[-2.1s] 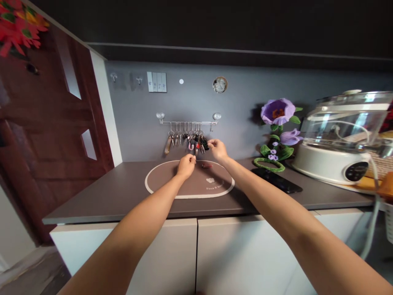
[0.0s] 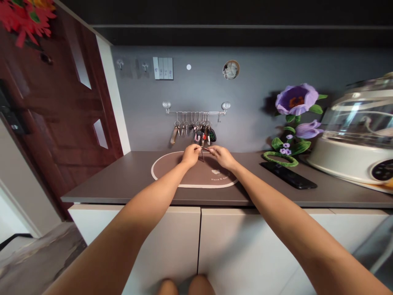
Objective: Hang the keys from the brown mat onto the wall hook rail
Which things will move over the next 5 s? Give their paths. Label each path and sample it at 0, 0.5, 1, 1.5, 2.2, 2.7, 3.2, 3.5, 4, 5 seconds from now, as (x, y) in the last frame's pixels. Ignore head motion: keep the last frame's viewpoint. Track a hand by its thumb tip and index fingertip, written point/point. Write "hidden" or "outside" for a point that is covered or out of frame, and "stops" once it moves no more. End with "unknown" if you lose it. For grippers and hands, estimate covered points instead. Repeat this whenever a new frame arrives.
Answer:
keys with reddish-brown tag: (204, 152) (203, 152) (205, 151) (209, 151) (223, 127) (221, 128) (220, 127) (220, 127) (220, 127) (213, 126)
left hand: (201, 148)/(203, 150) (200, 146)/(202, 147) (204, 147)/(205, 149) (205, 148)/(206, 149) (203, 149)/(203, 156) (203, 150)/(203, 154) (203, 149)/(192, 134) (190, 169)/(177, 138) (187, 169)/(172, 143) (189, 122)/(191, 123)
right hand: (209, 149)/(206, 150) (208, 153)/(205, 148) (208, 149)/(207, 150) (211, 146)/(212, 149) (225, 121)/(225, 123) (224, 124)/(223, 126) (217, 142)/(224, 132) (211, 166)/(220, 139) (211, 168)/(217, 143) (216, 121)/(211, 125)

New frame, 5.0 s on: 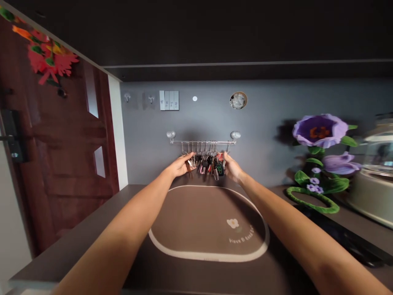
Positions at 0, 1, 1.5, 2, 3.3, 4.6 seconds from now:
keys with long tan fob: (185, 161) (193, 145) (189, 156) (170, 198) hidden (165, 201)
black-headed keys: (198, 161) (199, 144) (196, 154) (181, 193) hidden hidden
keys with pink loop: (203, 166) (204, 148) (201, 157) (194, 203) stops
keys with bright red tag: (212, 166) (210, 142) (208, 152) (226, 199) hidden (223, 203)
keys with dark green fob: (220, 169) (215, 147) (215, 157) (238, 200) hidden (239, 202)
left hand: (193, 153)/(196, 154) (192, 137)/(201, 134) (190, 147)/(195, 143) (177, 184)/(177, 182) (175, 178)/(164, 202) (175, 176)/(175, 177)
right hand: (224, 152)/(218, 156) (222, 141)/(217, 135) (218, 149)/(212, 144) (231, 178)/(231, 184) (209, 176)/(216, 203) (186, 176)/(185, 173)

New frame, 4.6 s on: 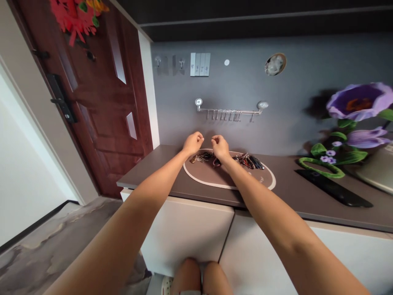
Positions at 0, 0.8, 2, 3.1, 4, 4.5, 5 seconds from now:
keys with long tan fob: (195, 157) (201, 156) (200, 147) (205, 145) (202, 146) (204, 132) (204, 128)
left hand: (204, 140)/(203, 140) (200, 155)/(202, 155) (197, 138)/(200, 138) (200, 142)/(203, 144) (204, 138)/(204, 140) (196, 135)/(198, 137) (196, 137)/(198, 139)
right hand: (213, 140)/(212, 139) (209, 150)/(207, 149) (203, 145)/(203, 142) (209, 137)/(208, 140) (207, 139)/(207, 141) (210, 121)/(210, 126) (211, 118)/(209, 120)

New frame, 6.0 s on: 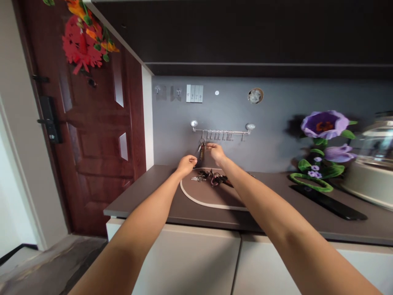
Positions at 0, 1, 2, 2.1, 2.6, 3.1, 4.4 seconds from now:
small bunch of metal keys: hidden (204, 175) (203, 170) (203, 170) (204, 169) (205, 166) (208, 145)
left hand: (196, 161)/(198, 161) (203, 181)/(204, 180) (202, 163)/(201, 164) (202, 163)/(201, 163) (203, 163)/(202, 163) (203, 163)/(203, 165) (201, 165)/(200, 171)
right hand: (208, 148)/(205, 145) (208, 176)/(205, 176) (207, 165)/(204, 165) (207, 164)/(204, 165) (205, 164)/(205, 166) (209, 162)/(209, 164) (210, 138)/(208, 140)

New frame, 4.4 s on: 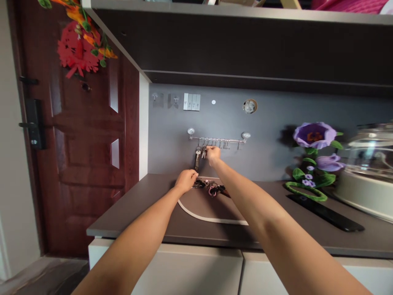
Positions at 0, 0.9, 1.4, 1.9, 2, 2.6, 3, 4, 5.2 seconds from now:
small bunch of silver keys: hidden hidden hidden hidden hidden (203, 185) (203, 184) (203, 182) (212, 167)
left hand: (197, 174)/(197, 180) (196, 174)/(197, 180) (197, 178)/(199, 178) (198, 186)/(200, 184) (199, 186)/(201, 185) (198, 183)/(199, 185) (198, 178)/(199, 181) (198, 171)/(198, 172) (201, 175)/(202, 179)
right hand: (207, 145)/(205, 148) (206, 151)/(204, 151) (207, 168)/(205, 167) (208, 182)/(204, 183) (207, 183)/(203, 183) (204, 184)/(202, 185) (203, 185)/(201, 185) (201, 176)/(201, 175) (213, 162)/(212, 164)

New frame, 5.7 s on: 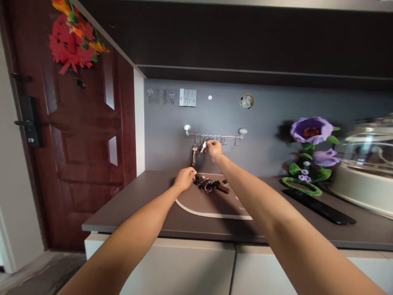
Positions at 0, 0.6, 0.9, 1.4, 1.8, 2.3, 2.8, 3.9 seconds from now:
left hand: (195, 172)/(197, 176) (195, 171)/(197, 175) (195, 171)/(196, 175) (193, 172)/(196, 175) (194, 176)/(197, 175) (194, 183)/(201, 181) (193, 184)/(198, 184) (195, 170)/(197, 175)
right hand: (208, 142)/(207, 143) (206, 144)/(205, 145) (207, 146)/(205, 147) (209, 153)/(210, 150) (208, 163)/(208, 159) (207, 176)/(204, 174) (205, 177)/(202, 176) (200, 174)/(198, 173)

